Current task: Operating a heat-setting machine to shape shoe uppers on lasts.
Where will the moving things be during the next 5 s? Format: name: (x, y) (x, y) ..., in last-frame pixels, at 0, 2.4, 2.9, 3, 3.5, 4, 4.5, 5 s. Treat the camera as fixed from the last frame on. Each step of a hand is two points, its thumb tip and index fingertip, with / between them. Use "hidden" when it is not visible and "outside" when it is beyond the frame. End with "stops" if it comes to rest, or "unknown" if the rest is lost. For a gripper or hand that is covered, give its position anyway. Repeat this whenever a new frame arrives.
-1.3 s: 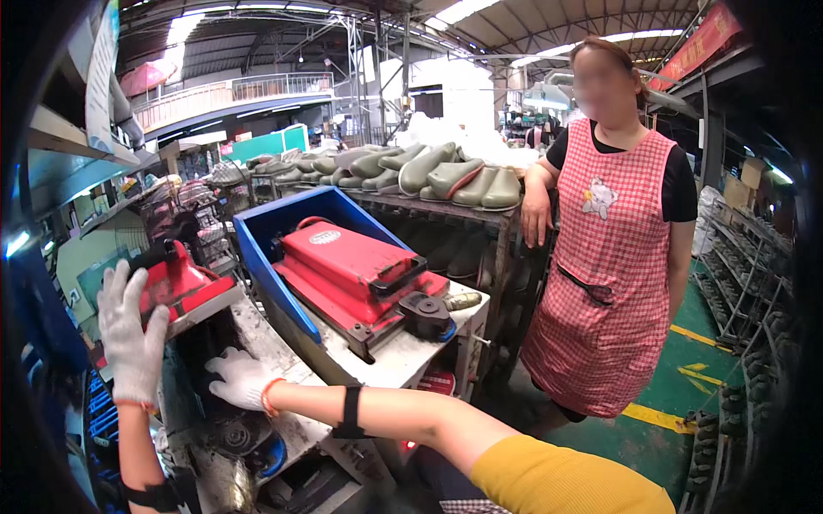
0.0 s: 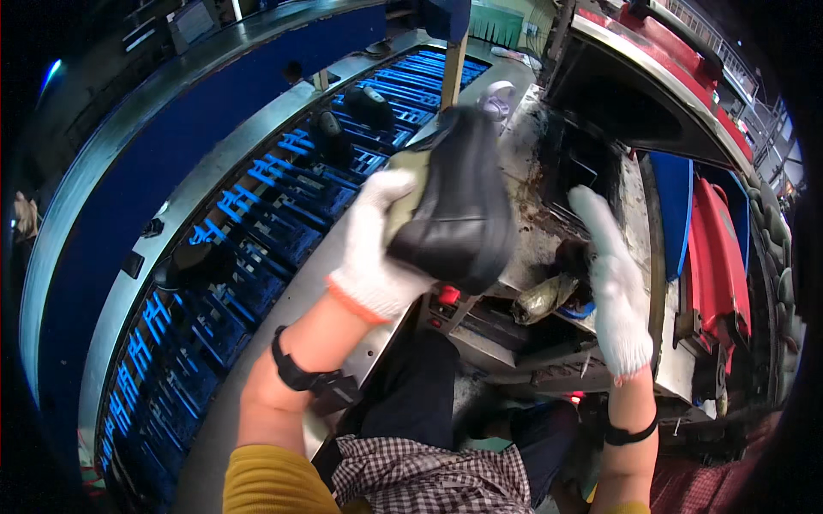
red press lid with black handle: (649, 80) (649, 80) (649, 80) (649, 80) (649, 80) (649, 80) (649, 84) (666, 109)
black shoe on green last: hidden hidden hidden hidden (578, 220) (641, 240) (612, 175) (598, 163)
left hand: (405, 173)/(460, 164) (209, 249)/(218, 248) (241, 235)/(260, 231) (263, 231)/(287, 221) (490, 206)/(535, 196) (606, 191)/(589, 175) (697, 31)/(693, 13) (705, 91)/(691, 71)
right hand: (602, 258)/(587, 202) (585, 296)/(622, 263) (599, 291)/(623, 262) (615, 281)/(634, 253) (640, 258)/(598, 191) (680, 210)/(649, 215) (633, 142)/(617, 146) (569, 159)/(588, 159)

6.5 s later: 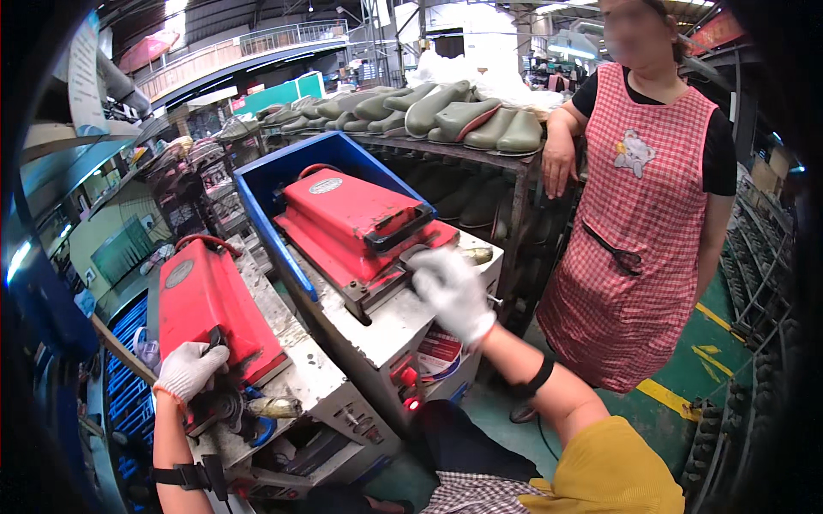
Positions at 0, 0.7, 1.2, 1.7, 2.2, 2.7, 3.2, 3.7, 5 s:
red press lid with black handle: (354, 221) (354, 221) (365, 203) (372, 121) (354, 112) (339, 131) stops
cam latch with tape-wrapped lever: (450, 260) (439, 266) (442, 268) (437, 280) stops
black shoe on green last: hidden hidden hidden (358, 228) (374, 226) (338, 387) (277, 500) outside hidden
left hand: (224, 351)/(220, 374) (366, 275)/(355, 245) (394, 231)/(391, 188) (341, 150)/(328, 109) (324, 153)/(307, 101) (202, 317)/(239, 294) (165, 489)/(168, 446) outside outside
right hand: (419, 278)/(415, 267) (452, 250)/(461, 255) (441, 307)/(443, 280) (367, 260)/(367, 215) (375, 196)/(377, 210) (417, 386)/(379, 385) (340, 473)/(304, 474) outside/(243, 512) (345, 425)/(324, 408)

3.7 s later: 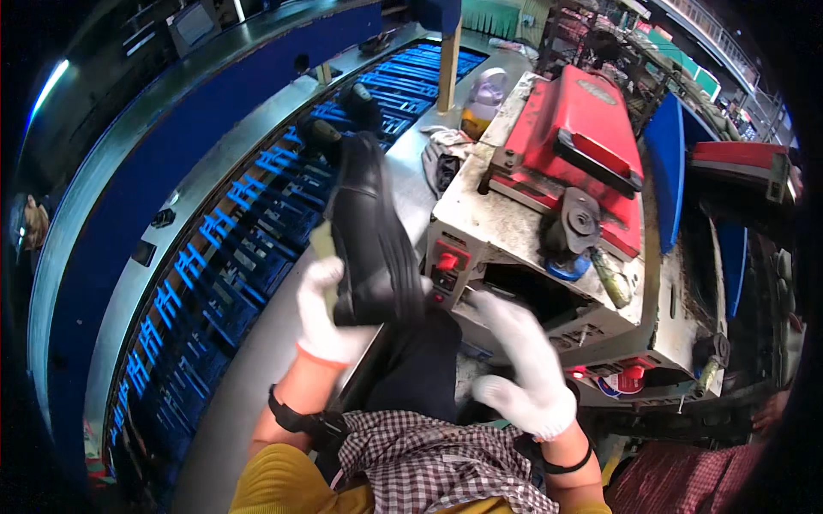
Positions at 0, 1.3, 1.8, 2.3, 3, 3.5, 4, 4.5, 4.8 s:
red press lid with black handle: (743, 186) (743, 186) (743, 186) (743, 186) (743, 186) (727, 183) (753, 241) (713, 239) (724, 245)
cam latch with tape-wrapped lever: (711, 357) (711, 357) (711, 357) (711, 357) (711, 357) (711, 357) (711, 357) (718, 340) (720, 347)
black shoe on green last: hidden hidden hidden (375, 233) (732, 295) (698, 248) (711, 257) hidden hidden
left hand: (330, 260)/(392, 232) (297, 260)/(284, 236) unknown
right hand: (466, 395)/(484, 303) (610, 353)/(622, 327) (615, 353)/(622, 327) (514, 381)/(539, 295) (746, 301)/(732, 285) (694, 244)/(707, 233) (705, 296)/(706, 283) (686, 367)/(695, 349) (735, 350)/(745, 336)

